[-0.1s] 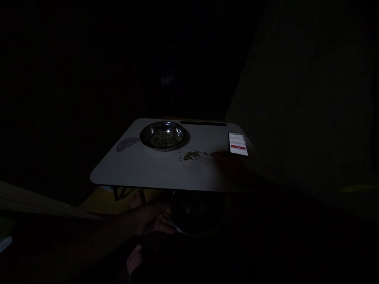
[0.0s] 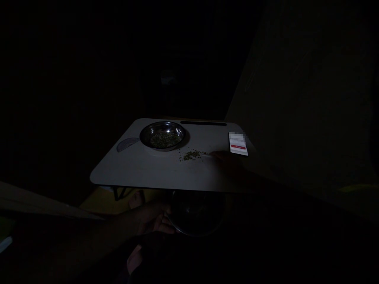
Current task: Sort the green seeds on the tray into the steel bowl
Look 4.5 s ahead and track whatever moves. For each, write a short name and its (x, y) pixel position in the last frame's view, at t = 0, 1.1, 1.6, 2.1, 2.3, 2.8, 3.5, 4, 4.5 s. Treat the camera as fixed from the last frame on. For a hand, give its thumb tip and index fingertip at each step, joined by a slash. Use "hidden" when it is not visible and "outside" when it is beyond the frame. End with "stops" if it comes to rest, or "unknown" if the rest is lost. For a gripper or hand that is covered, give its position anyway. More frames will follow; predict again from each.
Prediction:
steel bowl: (197, 211) (197, 210) (200, 211) (203, 212) (204, 213) (205, 214) (200, 212) (198, 212) (197, 212)
small flat plastic scraper: (208, 155) (205, 158) (201, 163) (192, 183) (193, 188) (195, 184) (201, 161) (201, 157) (199, 156)
left hand: (173, 212)/(176, 213) (173, 212)/(178, 213) (175, 212)/(181, 212) (179, 212)/(186, 214) (181, 213)/(187, 215) (180, 213)/(186, 216) (176, 213)/(183, 214) (174, 213)/(179, 215) (173, 213)/(178, 215)
right hand: (216, 158)/(210, 154) (214, 161)/(208, 157) (210, 166)/(203, 163) (204, 189)/(192, 185) (203, 195)/(195, 193) (207, 189)/(197, 185) (209, 164)/(202, 161) (209, 160)/(205, 156) (206, 159)/(201, 155)

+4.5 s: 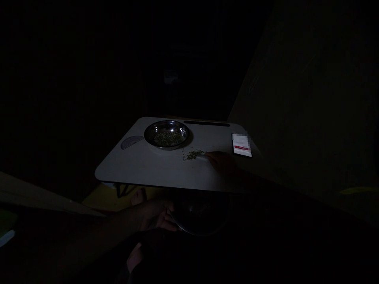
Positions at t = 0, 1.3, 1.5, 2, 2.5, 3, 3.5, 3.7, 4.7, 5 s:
small flat plastic scraper: (202, 155) (204, 165) (201, 170) (201, 167) (200, 163) (203, 159) (203, 158) (202, 158) (192, 182) (195, 174)
right hand: (209, 158)/(204, 154) (213, 167)/(206, 165) (212, 174)/(203, 171) (204, 198)/(194, 194) (209, 167)/(201, 164) (212, 162)/(206, 159) (212, 162)/(206, 159) (210, 162)/(204, 158) (202, 189)/(193, 185) (203, 201)/(194, 198)

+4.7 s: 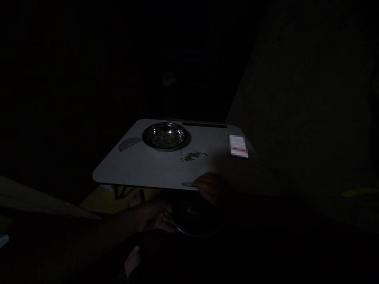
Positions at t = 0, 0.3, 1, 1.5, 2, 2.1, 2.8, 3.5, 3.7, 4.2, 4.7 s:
small flat plastic scraper: (189, 184) (192, 176) (198, 160) (200, 160) (200, 158) (200, 158) (198, 160) (193, 180) (194, 177) (194, 169) (197, 160)
right hand: (199, 191)/(190, 187) (200, 203)/(192, 199) (206, 164)/(201, 160) (208, 163)/(204, 159) (207, 160)/(202, 156) (207, 160)/(202, 156) (206, 163)/(200, 160) (204, 185)/(195, 181) (201, 199)/(194, 195) (203, 173)/(196, 169) (204, 163)/(199, 159)

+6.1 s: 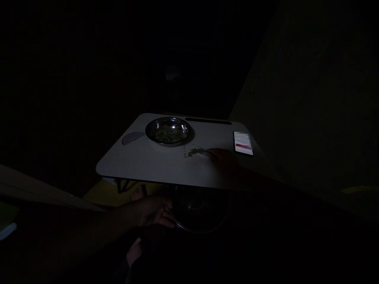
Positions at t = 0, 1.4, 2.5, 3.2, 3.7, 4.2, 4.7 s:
small flat plastic scraper: (204, 152) (201, 154) (200, 165) (190, 185) (198, 157) stops
right hand: (210, 155)/(206, 151) (209, 156)/(203, 152) (210, 167)/(203, 165) (200, 191)/(191, 188) (206, 162)/(200, 157) (207, 159)/(201, 154) (203, 156)/(197, 152)

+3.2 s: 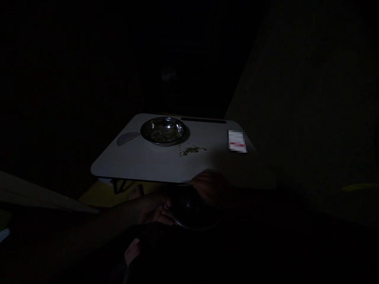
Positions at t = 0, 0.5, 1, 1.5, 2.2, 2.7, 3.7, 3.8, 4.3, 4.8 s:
small flat plastic scraper: (185, 184) (194, 156) (196, 155) (194, 154) (195, 154) (195, 157) (193, 158) stops
right hand: (195, 189)/(187, 187) (202, 160)/(196, 156) (202, 158)/(197, 153) (198, 155)/(192, 152) (203, 157)/(198, 154) (204, 158)/(199, 155) (203, 161)/(197, 157) stops

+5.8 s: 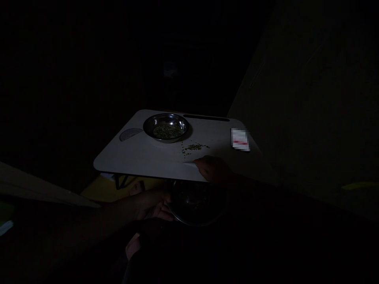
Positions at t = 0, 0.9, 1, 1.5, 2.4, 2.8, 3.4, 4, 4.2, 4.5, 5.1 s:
small flat plastic scraper: (191, 163) (197, 156) (195, 156) (197, 155) (194, 155) (191, 167) (190, 174) (195, 155) (193, 154) (191, 158) (185, 177)
right hand: (200, 167)/(192, 163) (205, 160)/(200, 155) (204, 161)/(199, 156) (205, 160)/(200, 155) (203, 159)/(198, 156) (202, 172)/(194, 168) (202, 179)/(192, 176) (204, 158)/(199, 155) (200, 157)/(195, 154) (198, 161)/(193, 157) (197, 183)/(189, 180)

